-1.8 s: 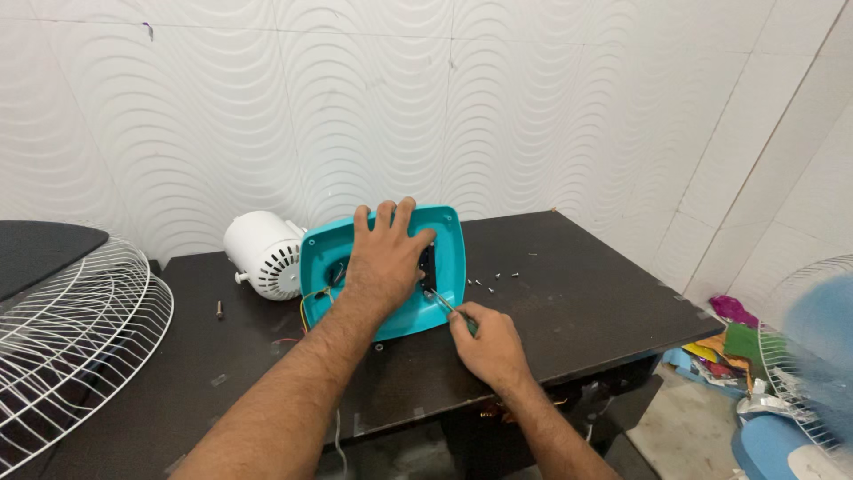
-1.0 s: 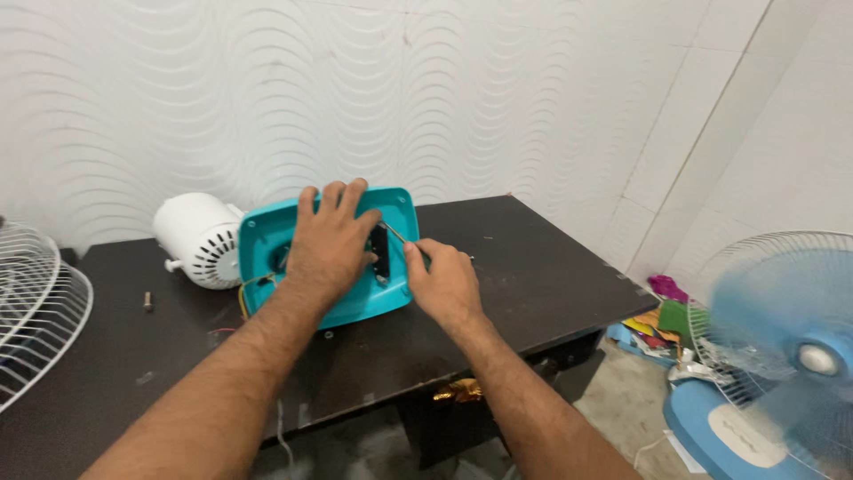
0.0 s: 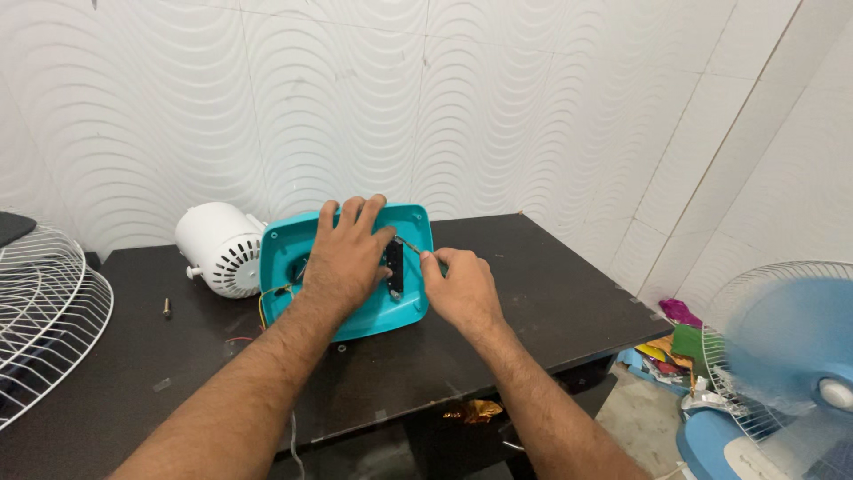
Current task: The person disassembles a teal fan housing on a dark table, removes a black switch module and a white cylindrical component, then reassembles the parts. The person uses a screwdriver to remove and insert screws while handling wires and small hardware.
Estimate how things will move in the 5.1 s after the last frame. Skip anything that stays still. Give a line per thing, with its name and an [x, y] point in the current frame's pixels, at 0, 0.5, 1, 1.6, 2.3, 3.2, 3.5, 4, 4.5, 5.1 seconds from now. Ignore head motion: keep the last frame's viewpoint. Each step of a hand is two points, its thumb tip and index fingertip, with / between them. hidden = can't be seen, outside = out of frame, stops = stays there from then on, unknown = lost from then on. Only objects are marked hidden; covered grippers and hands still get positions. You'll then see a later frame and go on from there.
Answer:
green-handled screwdriver: [424, 257] [421, 256] [421, 250] [418, 247] [419, 256] [415, 256] [438, 287] [426, 310] [414, 315] [396, 314]
left hand: [384, 277]/[389, 230] [384, 274]/[388, 227] [387, 274]/[394, 225] [385, 275]/[390, 228] [385, 273]/[390, 229] [385, 274]/[391, 228] [392, 276]/[398, 219] [398, 319]/[391, 309] [299, 273]/[217, 234] [331, 309]/[303, 295]
right hand: [427, 256]/[430, 267] [424, 252]/[423, 274] [427, 251]/[418, 277] [409, 252]/[429, 257] [429, 246]/[408, 272] [408, 259]/[427, 266] [432, 282]/[431, 298] [425, 310]/[425, 319] [412, 315]/[414, 311] [397, 316]/[400, 316]

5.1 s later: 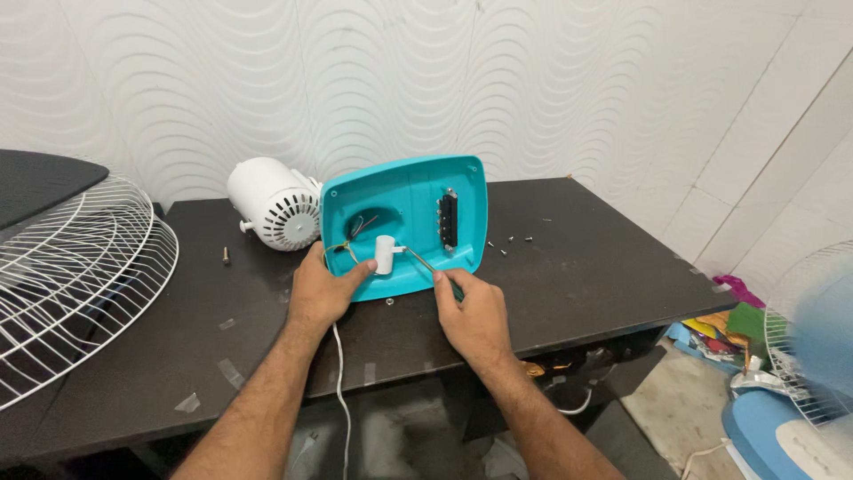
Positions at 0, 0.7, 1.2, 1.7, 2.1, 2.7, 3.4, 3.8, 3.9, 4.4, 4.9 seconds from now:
green-handled screwdriver: [437, 275] [437, 276] [432, 265] [434, 275] [432, 267] [425, 268] [436, 270] [428, 262] [428, 262] [436, 272] [424, 260]
right hand: [439, 276]/[441, 277] [440, 274]/[439, 288] [443, 262]/[441, 294] [446, 274]/[438, 300] [443, 261]/[438, 297] [420, 275]/[439, 278] [452, 265]/[449, 300] [427, 269]/[447, 272] [426, 268]/[445, 267] [434, 262]/[423, 285] [440, 275]/[442, 276]

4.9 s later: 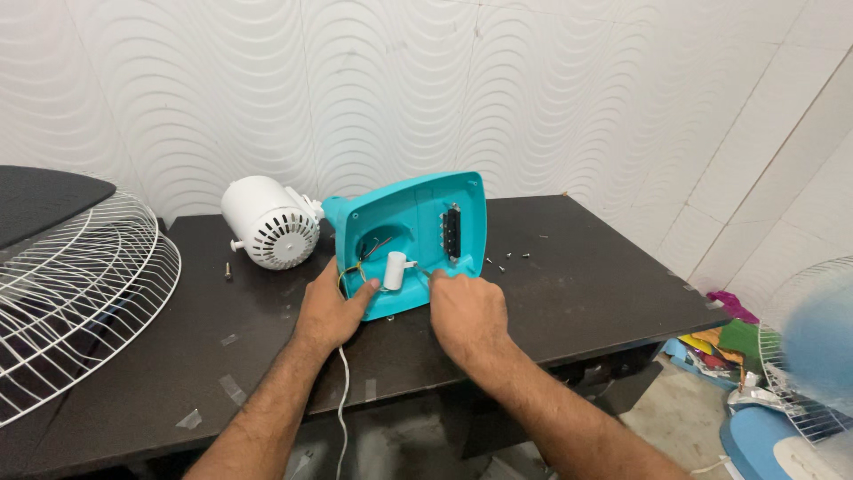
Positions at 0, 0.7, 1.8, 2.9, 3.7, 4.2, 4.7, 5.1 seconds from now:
right hand: [444, 290]/[446, 291] [437, 281]/[430, 298] [433, 276]/[431, 297] [434, 275]/[442, 290] [425, 273]/[420, 294] [434, 283]/[436, 284] [425, 271]/[436, 288] [426, 280]/[437, 288]

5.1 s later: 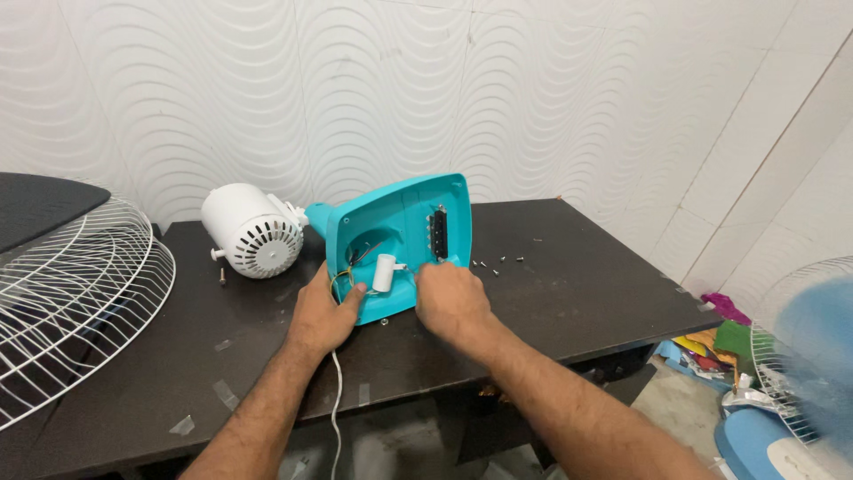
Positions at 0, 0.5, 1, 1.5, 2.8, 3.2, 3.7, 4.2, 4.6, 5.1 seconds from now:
green-handled screwdriver: [414, 275] [414, 276] [409, 272] [411, 268] [429, 263] [414, 259] [417, 257] [408, 257] stops
right hand: [420, 283]/[431, 291] [411, 276]/[414, 296] [419, 283]/[421, 287] [424, 282]/[424, 281] [413, 265]/[424, 279] [405, 260]/[414, 275] [408, 263]/[420, 269] [412, 273]/[418, 268] [407, 269]/[418, 269] [404, 264]/[419, 265]

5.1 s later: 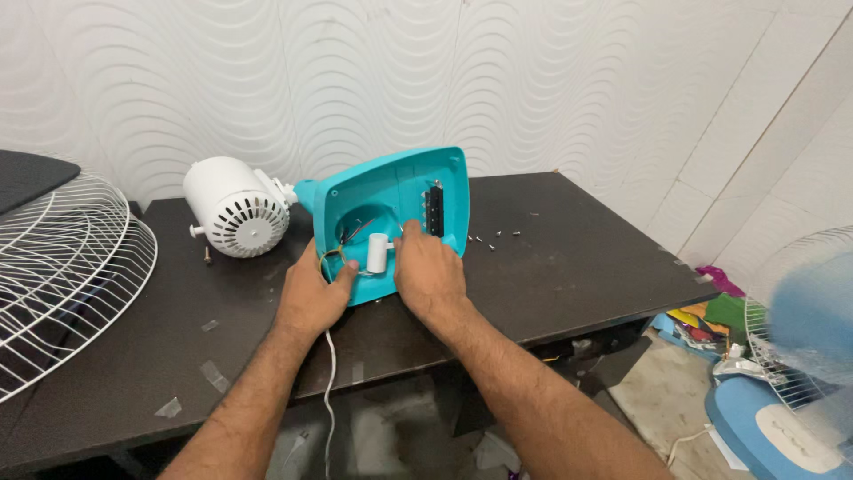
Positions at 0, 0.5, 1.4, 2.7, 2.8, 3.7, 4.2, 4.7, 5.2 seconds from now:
green-handled screwdriver: [401, 229] [409, 234] [423, 241] [418, 241] [418, 242] [419, 243] [420, 245] [419, 246] [416, 253]
right hand: [396, 240]/[411, 241] [411, 243]/[422, 243] [405, 246]/[418, 248] [403, 247]/[414, 245] [403, 248]/[413, 244] [405, 249]/[413, 246] [400, 252]/[414, 247] [402, 254]/[414, 253] [400, 258]/[411, 260]

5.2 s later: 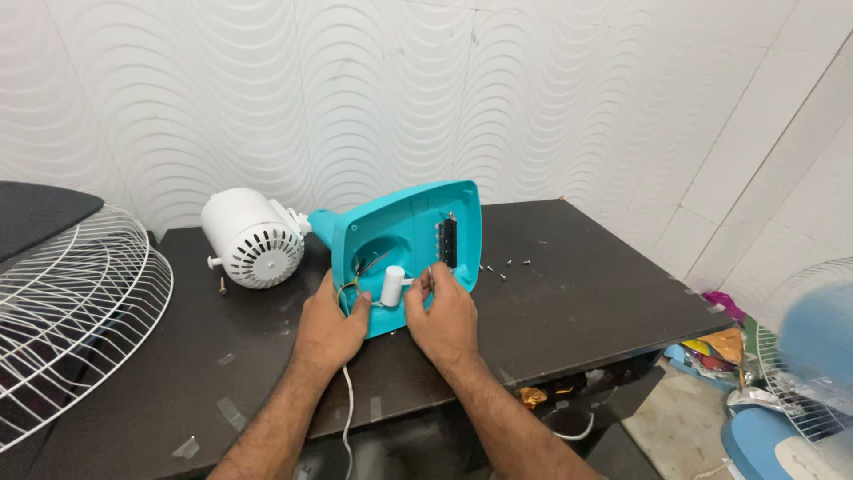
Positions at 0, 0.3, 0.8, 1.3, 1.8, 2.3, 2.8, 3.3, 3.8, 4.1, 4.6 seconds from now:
teal fan housing with white motor: [407, 257] [407, 256] [408, 254] [408, 249] [408, 254] [409, 251] [397, 257] [393, 262] [389, 263] [396, 260] [384, 257]
green-handled screwdriver: [431, 277] [432, 287] [419, 293] [413, 295] [492, 266] [534, 255] [554, 257] [489, 267] [465, 290] [476, 301] [472, 297]
white cylindrical capacitor: [392, 285] [393, 295] [392, 306] stops
left hand: [367, 294]/[353, 266] [367, 294]/[355, 268] [376, 291]/[332, 245] [388, 300]/[388, 287] [365, 296]/[363, 249] [362, 300]/[362, 252] [342, 293]/[332, 245] [438, 314]/[438, 283] [440, 323]/[436, 292] stops
right hand: [415, 282]/[425, 284] [415, 283]/[420, 287] [401, 284]/[406, 290] [397, 285]/[397, 290] [472, 250]/[475, 249] [517, 258]/[528, 267] [548, 257]/[533, 263] [495, 271]/[474, 281] [460, 288]/[454, 288] [472, 300]/[476, 294] [474, 293]/[472, 292]

